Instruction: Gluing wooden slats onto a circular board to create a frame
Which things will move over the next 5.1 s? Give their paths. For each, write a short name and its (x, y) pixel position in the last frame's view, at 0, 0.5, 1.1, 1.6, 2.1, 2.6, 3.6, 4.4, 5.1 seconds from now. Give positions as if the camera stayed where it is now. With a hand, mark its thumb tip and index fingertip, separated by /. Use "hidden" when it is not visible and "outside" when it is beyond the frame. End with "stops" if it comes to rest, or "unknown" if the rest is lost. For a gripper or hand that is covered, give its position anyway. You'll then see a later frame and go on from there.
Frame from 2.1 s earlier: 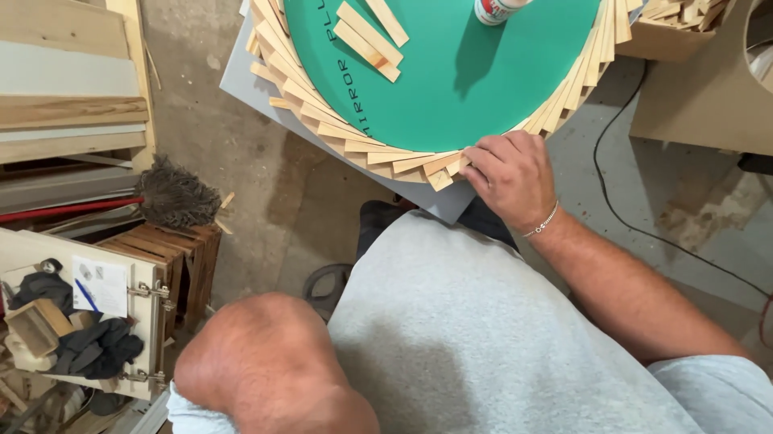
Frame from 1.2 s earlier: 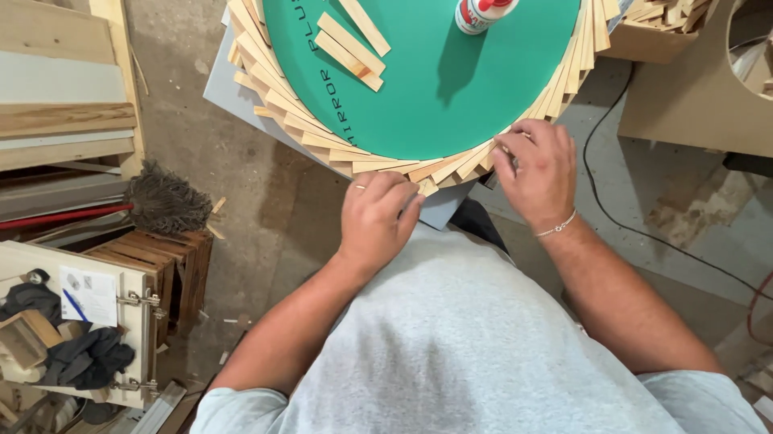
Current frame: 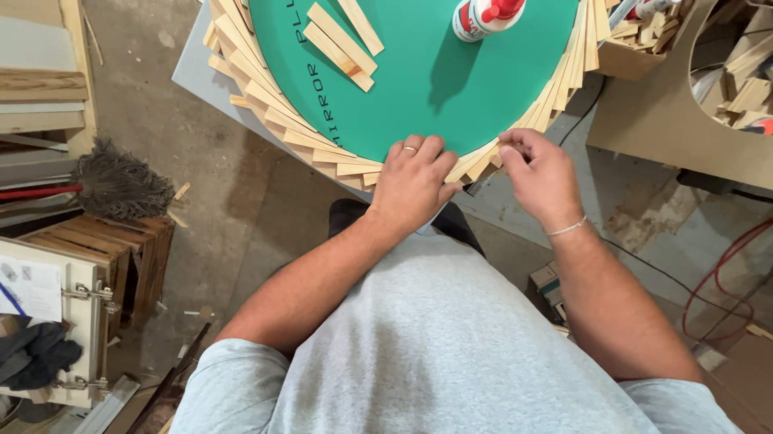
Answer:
left hand: (458, 191)/(447, 165) (450, 194)/(447, 166) (450, 193)/(449, 159) (416, 184)/(422, 165) (467, 187)/(459, 164) (471, 185)/(459, 163) (447, 160)/(444, 153) (487, 166)/(506, 121) (484, 162)/(512, 113)
right hand: (505, 150)/(500, 139) (509, 149)/(495, 142) (485, 172)/(482, 152) (441, 192)/(472, 146) (508, 142)/(518, 123) (525, 128)/(515, 123) (483, 189)/(479, 171) (507, 159)/(504, 161) (497, 155)/(500, 170)

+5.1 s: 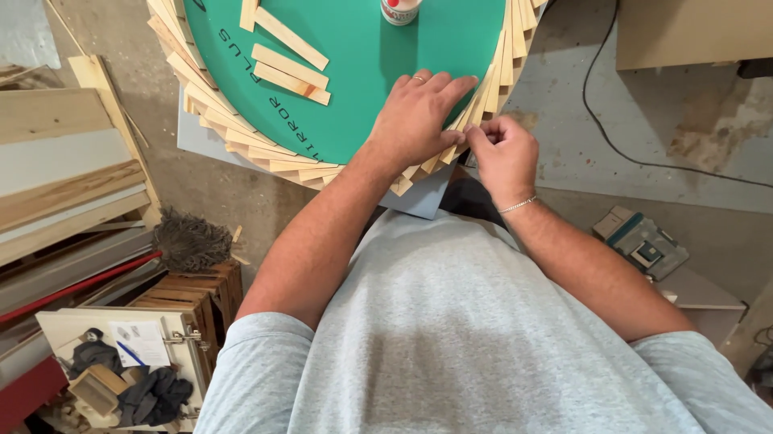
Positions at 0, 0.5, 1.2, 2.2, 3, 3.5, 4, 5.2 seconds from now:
pale wooden slat: (478, 106) (476, 108) (475, 115) (476, 106) (470, 112) (467, 126) stops
left hand: (460, 138)/(470, 83) (458, 123)/(470, 80) (461, 86)/(475, 51) (456, 81)/(480, 64) (467, 72)/(480, 76) (465, 75)/(471, 88) (452, 67)/(457, 66) (418, 180)/(416, 142)
right hand: (472, 127)/(479, 140) (475, 128)/(474, 126) (493, 116)/(500, 128) (472, 134)/(478, 133) (461, 144)/(472, 131) (461, 159)/(475, 127) (476, 147)/(479, 125) (465, 130)/(472, 87)

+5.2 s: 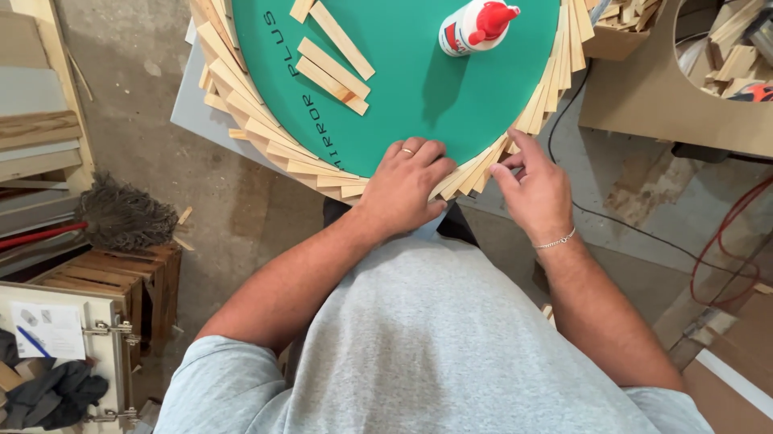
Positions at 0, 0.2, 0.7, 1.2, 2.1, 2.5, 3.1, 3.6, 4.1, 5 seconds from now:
pale wooden slat: (540, 107) (540, 107) (540, 107) (540, 107) (540, 107) (540, 107) (530, 126) (523, 136) (504, 154) (503, 154)
left hand: (441, 208)/(448, 171) (438, 206)/(447, 173) (437, 199)/(445, 174) (437, 193)/(444, 174) (437, 193)/(445, 170) (454, 185)/(460, 152) (539, 95)/(541, 87) (535, 97)/(535, 99) (520, 116)/(515, 116) (516, 107)/(520, 117)
right hand: (495, 169)/(509, 131) (489, 171)/(501, 134) (487, 168)/(487, 145) (487, 169)/(489, 146) (491, 178)/(506, 135) (520, 168)/(531, 149) (514, 152)/(522, 153) (511, 167)/(517, 171) (500, 180)/(503, 178) (494, 186)/(501, 178)

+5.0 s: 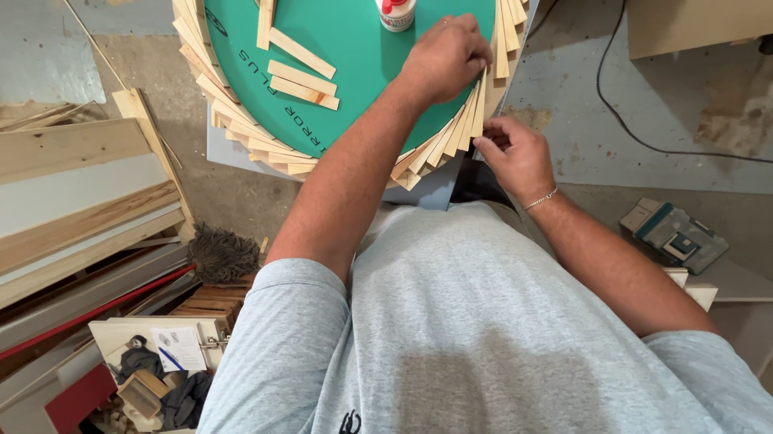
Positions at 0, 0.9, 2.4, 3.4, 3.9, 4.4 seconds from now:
left hand: (478, 57)/(487, 64) (477, 46)/(482, 44) (479, 74)/(485, 72) (479, 74)/(490, 70) (481, 70)/(491, 60) (473, 67)/(487, 66)
right hand: (477, 139)/(482, 129) (508, 125)/(513, 105) (482, 136)/(487, 110) (500, 125)/(501, 129) (490, 132)/(492, 140) (487, 130)/(495, 147)

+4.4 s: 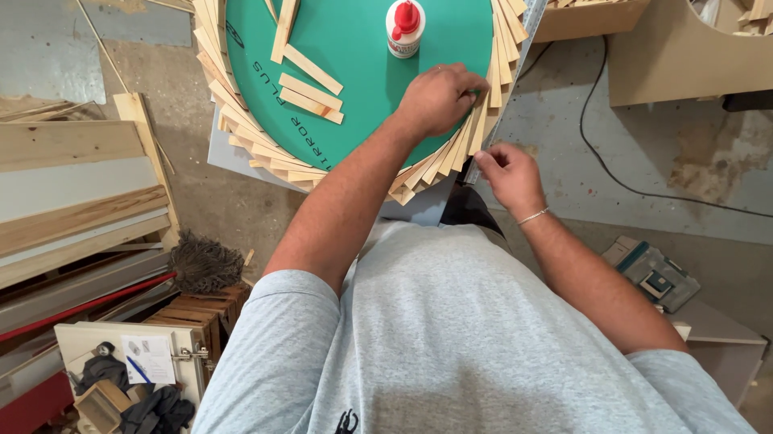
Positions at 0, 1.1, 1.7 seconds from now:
right hand: (478, 153)/(484, 169) (472, 156)/(485, 149) (475, 146)/(493, 141)

